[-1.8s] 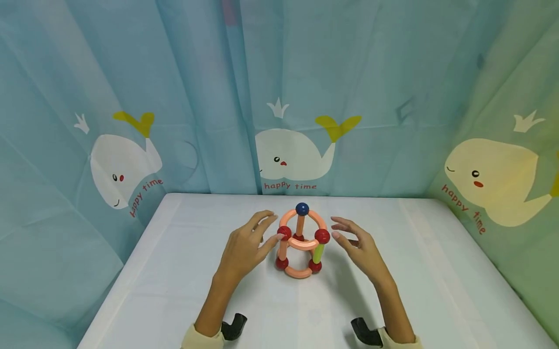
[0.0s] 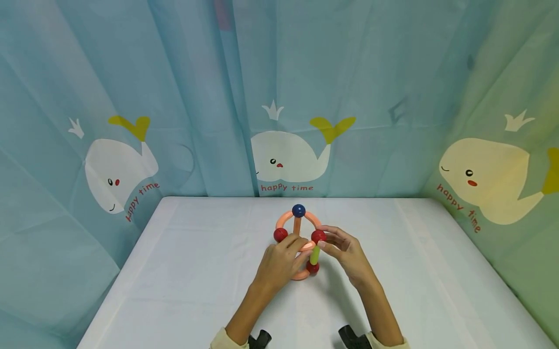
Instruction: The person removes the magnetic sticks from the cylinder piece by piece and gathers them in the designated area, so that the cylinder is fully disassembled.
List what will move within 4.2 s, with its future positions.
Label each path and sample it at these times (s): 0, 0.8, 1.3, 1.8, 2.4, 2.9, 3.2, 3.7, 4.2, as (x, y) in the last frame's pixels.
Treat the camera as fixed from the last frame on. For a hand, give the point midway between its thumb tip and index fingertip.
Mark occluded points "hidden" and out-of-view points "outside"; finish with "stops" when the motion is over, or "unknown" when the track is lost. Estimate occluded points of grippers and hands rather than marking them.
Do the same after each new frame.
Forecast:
curved peach magnetic stick: (304, 248) (304, 249) (302, 251) (299, 255) (293, 252) (288, 249) (288, 249) (288, 249) (293, 251)
left hand: (320, 249) (321, 251) (317, 253) (314, 255) (311, 249) (288, 231) (289, 234) (293, 235) (297, 239)
right hand: (329, 236) (329, 235) (329, 236) (326, 238) (328, 234) (329, 250) (321, 260) (319, 265) (322, 262)

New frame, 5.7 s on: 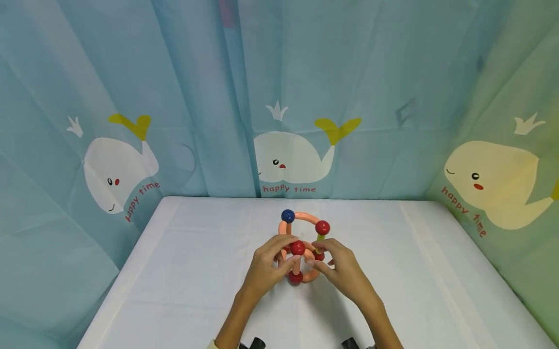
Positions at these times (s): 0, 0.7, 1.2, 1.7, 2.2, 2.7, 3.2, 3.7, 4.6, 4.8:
curved peach magnetic stick: (308, 255) (312, 254) (314, 254) (321, 254) (345, 257) (347, 255) stops
right hand: (321, 255) (314, 254) (317, 254) (323, 254) (346, 248) (354, 248) (354, 249) (355, 248) (334, 254) (329, 257)

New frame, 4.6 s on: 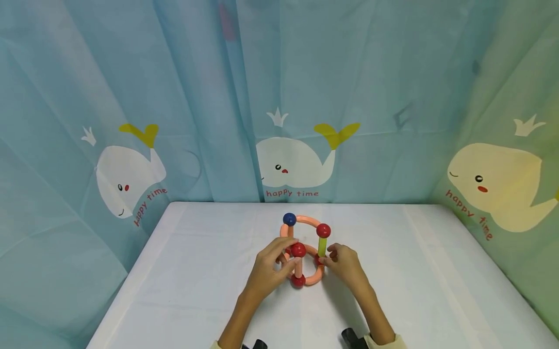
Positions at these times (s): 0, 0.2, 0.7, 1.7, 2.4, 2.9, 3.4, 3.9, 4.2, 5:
curved peach magnetic stick: (284, 232) (284, 232) (280, 234) (283, 250) (285, 252) (286, 254) (286, 254) (281, 247) stops
left hand: (309, 251) (308, 250) (307, 252) (303, 253) (305, 255) (305, 256) (305, 257) (303, 258) (306, 258) (311, 262)
right hand: (336, 257) (331, 260) (327, 257) (320, 256) (309, 256) stops

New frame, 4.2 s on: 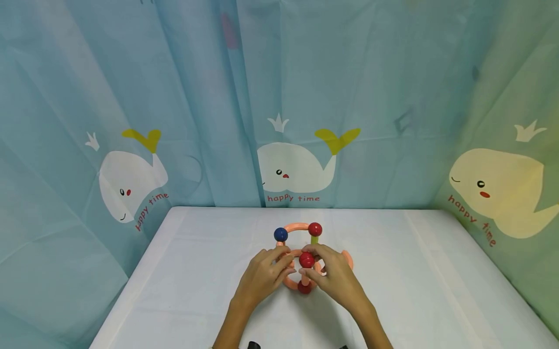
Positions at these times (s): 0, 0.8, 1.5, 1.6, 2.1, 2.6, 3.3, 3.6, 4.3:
red magnetic ball: (307, 260) (306, 261) (305, 261) (306, 261) (306, 260) (307, 260) (309, 256) (311, 254) (342, 226)
left hand: (307, 263) (312, 267) (318, 272) (318, 272) (317, 271) (318, 270) (318, 269) (318, 271) (320, 274)
right hand: (312, 262) (312, 264) (312, 262) (313, 262) (313, 262) (313, 262) (314, 258) (317, 254) (352, 225)

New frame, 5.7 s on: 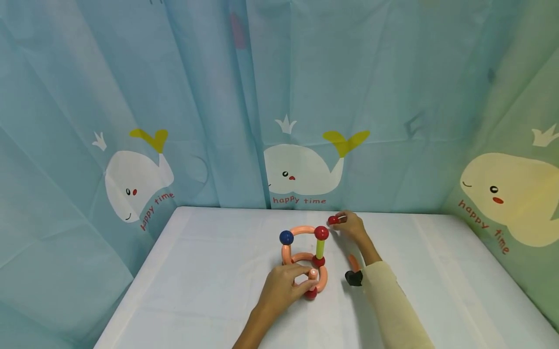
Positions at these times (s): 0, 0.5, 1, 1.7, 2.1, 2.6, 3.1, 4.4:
left hand: (326, 280) (326, 281) (327, 280) (327, 282) (326, 282) (325, 290) stops
right hand: (345, 222) (343, 222) (343, 221) (344, 221) (349, 216) (354, 243) (323, 279) (323, 286)

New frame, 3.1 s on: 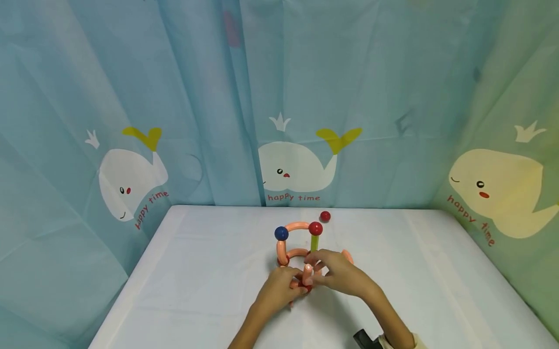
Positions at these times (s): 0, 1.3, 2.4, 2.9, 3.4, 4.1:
straight peach magnetic stick: (307, 274) (316, 272) (320, 272) (322, 270) (324, 265) (388, 264)
right hand: (317, 273) (318, 280) (322, 278) (324, 276) (331, 271) (399, 267)

